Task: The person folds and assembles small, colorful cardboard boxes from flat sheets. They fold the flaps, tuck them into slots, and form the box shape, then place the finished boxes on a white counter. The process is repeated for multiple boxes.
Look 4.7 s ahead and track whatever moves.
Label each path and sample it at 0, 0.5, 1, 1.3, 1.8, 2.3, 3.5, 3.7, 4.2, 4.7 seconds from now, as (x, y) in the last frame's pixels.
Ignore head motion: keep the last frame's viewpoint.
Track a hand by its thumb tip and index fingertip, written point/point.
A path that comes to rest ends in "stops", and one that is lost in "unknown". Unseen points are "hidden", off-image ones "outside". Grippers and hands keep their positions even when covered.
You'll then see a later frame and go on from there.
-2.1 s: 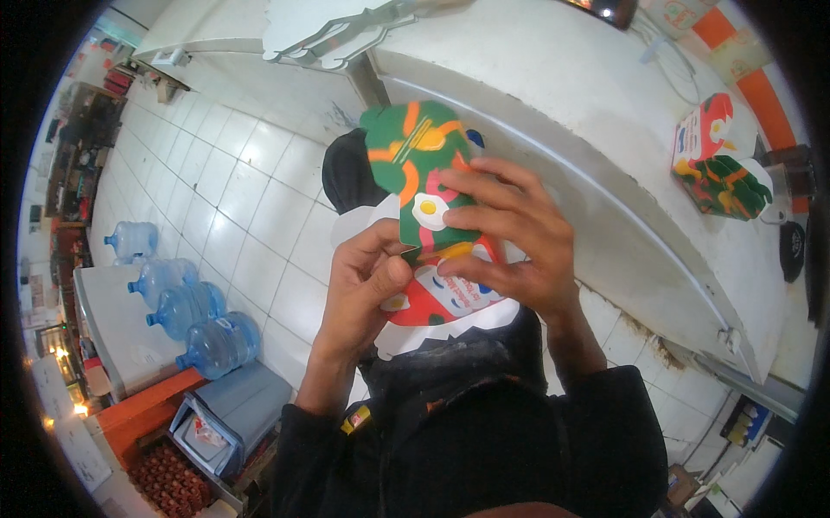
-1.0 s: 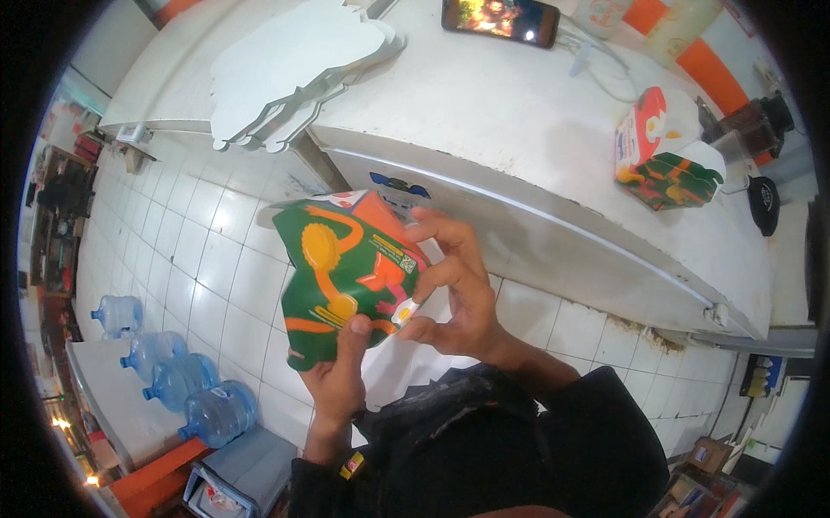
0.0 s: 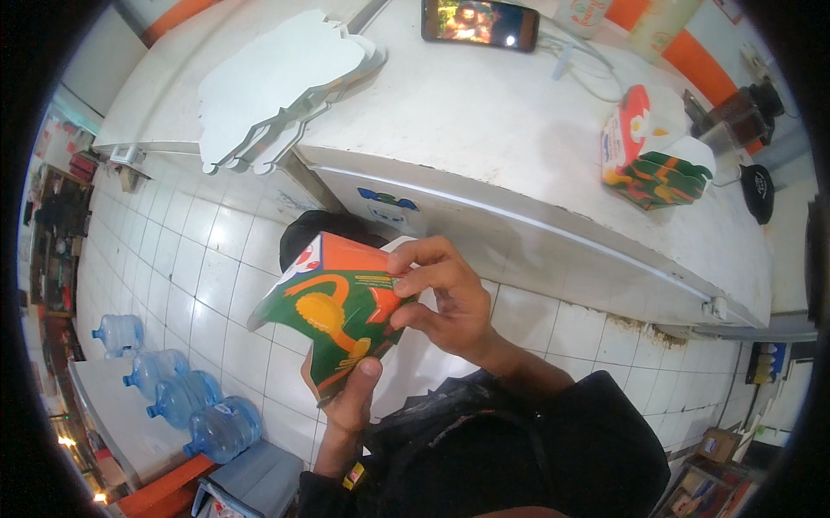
colorful cardboard food box: (335, 304) (334, 300) (328, 312) (344, 306) (359, 295) (372, 344) (352, 304) (345, 296) (349, 315) (350, 311)
left hand: (366, 362)/(348, 316) (309, 371)/(320, 310) (337, 353)/(349, 311) (347, 347)/(352, 310) (371, 344)/(381, 328) (390, 363)/(391, 345) (356, 344)/(350, 328) (368, 349)/(350, 333) (364, 370)/(334, 344) (374, 365)/(344, 341)
right hand: (396, 332)/(400, 289) (396, 348)/(397, 302) (401, 310)/(401, 296) (451, 259)/(442, 241) (381, 346)/(344, 306) (384, 346)/(368, 320) (395, 354)/(384, 319) (386, 339)/(373, 298) (385, 349)/(374, 314) (415, 358)/(384, 325)

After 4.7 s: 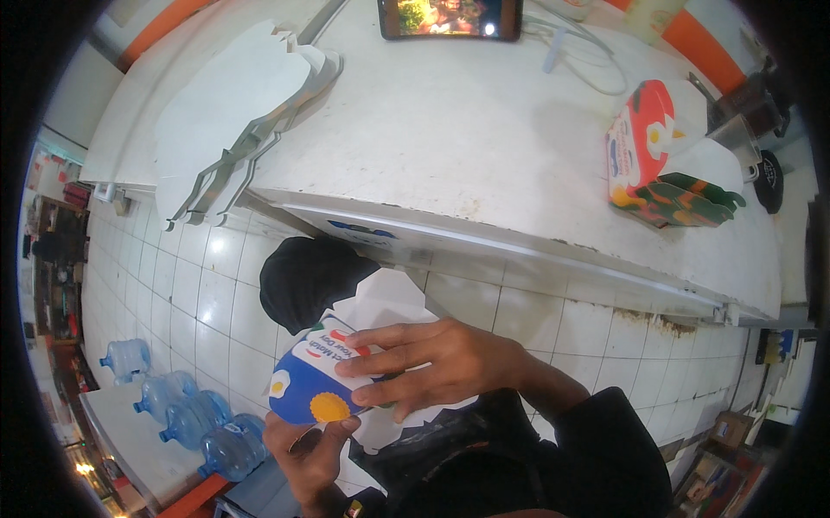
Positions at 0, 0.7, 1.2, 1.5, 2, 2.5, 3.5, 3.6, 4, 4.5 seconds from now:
colorful cardboard food box: (324, 372) (320, 376) (349, 374) (351, 364) (423, 395) (414, 321) hidden (736, 125) (722, 152) (708, 160)
stack of nested colorful boxes: (668, 166) (668, 166) (668, 166) (668, 166) (668, 166) (668, 166) (668, 166) (668, 166) (680, 190) (690, 192)
left hand: (357, 423)/(324, 400) (348, 422)/(316, 396) (374, 437)/(366, 403) (390, 430)/(397, 409) (337, 343)/(307, 276) (420, 376)/(384, 305) (544, 395)/(490, 259) (559, 361)/(538, 203) (659, 237)/(621, 87) (664, 240)/(645, 111)
right hand: (399, 415)/(357, 395) (370, 419)/(321, 380) (396, 420)/(341, 364) (412, 403)/(366, 305) (485, 327)/(411, 292) (524, 426)/(593, 225) unknown

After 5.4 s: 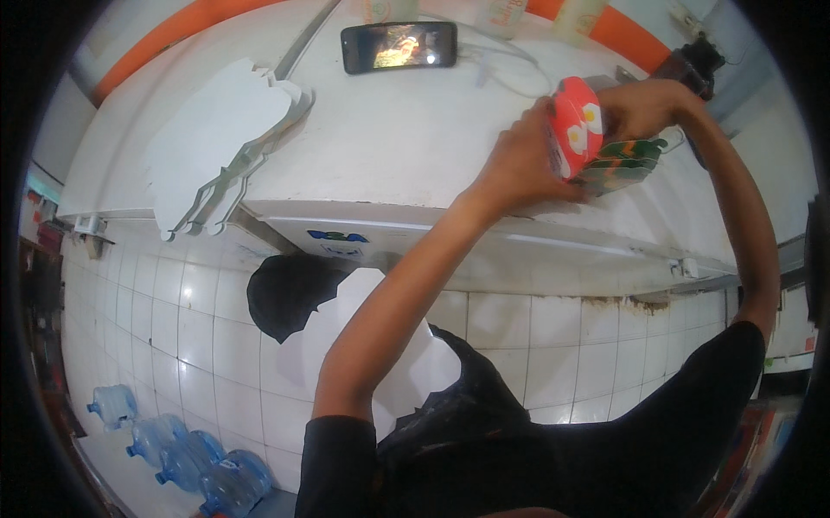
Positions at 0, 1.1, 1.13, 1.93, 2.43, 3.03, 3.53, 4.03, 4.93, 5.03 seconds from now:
colorful cardboard food box: (597, 129) (614, 168) (615, 168) (595, 139) stops
stack of nested colorful boxes: (597, 155) (601, 173) (604, 174) (593, 159) stops
left hand: (586, 199)/(546, 100) (588, 199)/(582, 116) (588, 204)/(581, 116) (582, 206)/(546, 112) (577, 203)/(542, 99) (572, 211)/(534, 107) (302, 394)/(266, 389) (334, 394)/(311, 393) (324, 400)/(304, 394) (324, 404)/(302, 394)
right hand: (605, 154)/(582, 135) (652, 264)/(609, 189) (650, 261)/(608, 189) (611, 106)/(600, 116) (625, 195)/(609, 139) (631, 175)/(625, 138) (413, 356)/(412, 301) (399, 331)/(395, 293) (408, 312)/(409, 300) (404, 312)/(406, 300)

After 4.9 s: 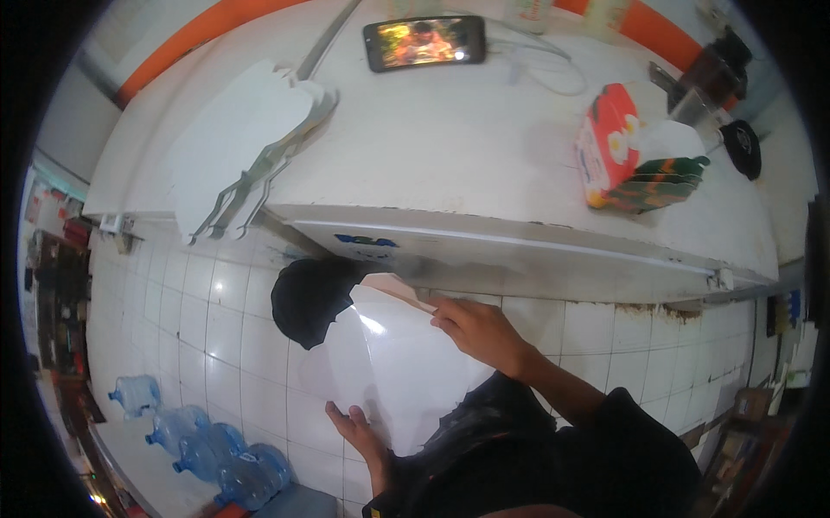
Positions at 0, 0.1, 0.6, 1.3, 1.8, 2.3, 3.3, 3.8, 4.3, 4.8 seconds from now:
colorful cardboard food box: (396, 363) (393, 362) (368, 339) (339, 319) (326, 398) (348, 383) (328, 365) (292, 333) (290, 336) (290, 360)
left hand: (349, 406)/(329, 399) (349, 410)/(328, 398) (311, 424)/(280, 378) (359, 414)/(286, 390) (293, 454)/(326, 358) (286, 480)/(318, 388) (336, 396)/(315, 356) (341, 416)/(320, 380) (363, 424)/(328, 379) (350, 428)/(321, 380)
right hand: (439, 322)/(441, 309) (435, 322)/(437, 310) (454, 288)/(450, 269) (438, 326)/(412, 274) (350, 427)/(313, 352) (350, 442)/(313, 387) (396, 406)/(397, 388) (386, 385)/(408, 374) (402, 378)/(420, 367) (411, 382)/(402, 369)

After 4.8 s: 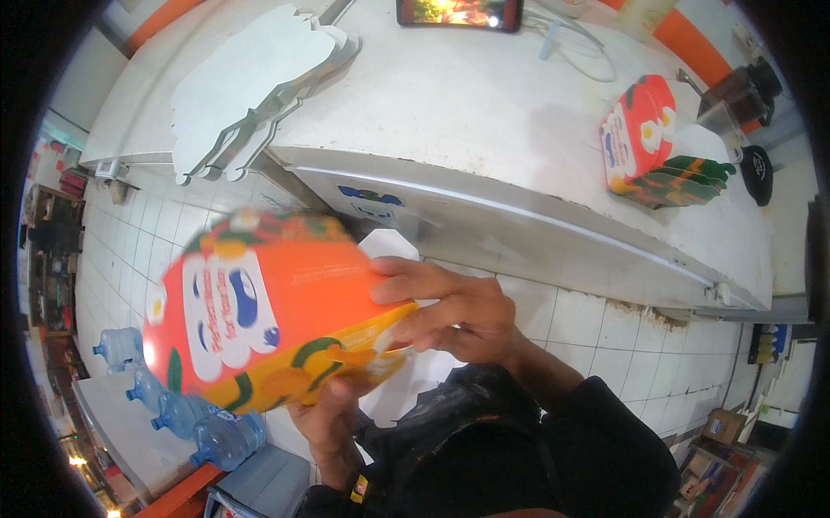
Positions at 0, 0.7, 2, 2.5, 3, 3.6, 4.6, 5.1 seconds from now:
colorful cardboard food box: (279, 311) (292, 297) (357, 312) (344, 331) (367, 359) (356, 315) (313, 309) (317, 311)
left hand: (336, 392)/(310, 336) (323, 375)/(338, 320) (348, 365)/(358, 334) (354, 434)/(365, 369) (271, 417)/(343, 309) (355, 358)/(337, 312) (336, 325)/(319, 297) (353, 338)/(338, 298)
right hand: (410, 347)/(403, 331) (380, 345)/(373, 295) (369, 354)/(336, 277) (361, 398)/(323, 337) (378, 355)/(358, 328) (411, 309)/(404, 289) (354, 331)/(335, 296) (379, 320)/(339, 279)

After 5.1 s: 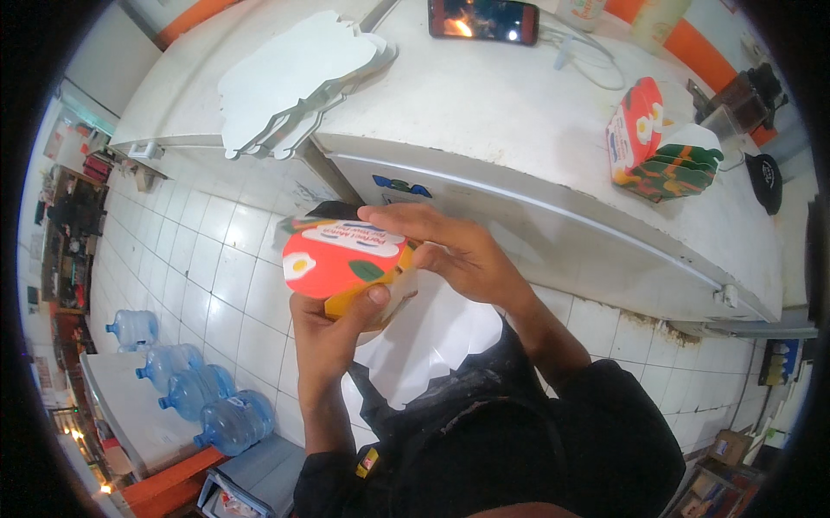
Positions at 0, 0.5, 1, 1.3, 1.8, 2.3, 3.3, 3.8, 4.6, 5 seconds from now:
colorful cardboard food box: (353, 265) (380, 244) (378, 252) (387, 244) (387, 250) (376, 273) (352, 247) (331, 250) (340, 269) (336, 260)
left hand: (382, 293)/(371, 261) (377, 350)/(376, 265) (378, 304)/(371, 256) (382, 330)/(381, 259) (382, 301)/(393, 285) (392, 358)/(400, 307) (380, 296)/(360, 271) (380, 311)/(357, 282) (398, 342)/(354, 282) (361, 343)/(326, 295)
right hand: (408, 271)/(375, 239) (394, 306)/(369, 234) (413, 328)/(383, 217) (412, 294)/(405, 208) (401, 306)/(387, 236) (396, 317)/(376, 286) (401, 301)/(418, 282) (406, 297)/(423, 272) (404, 289)/(414, 258) (408, 311)/(415, 267)

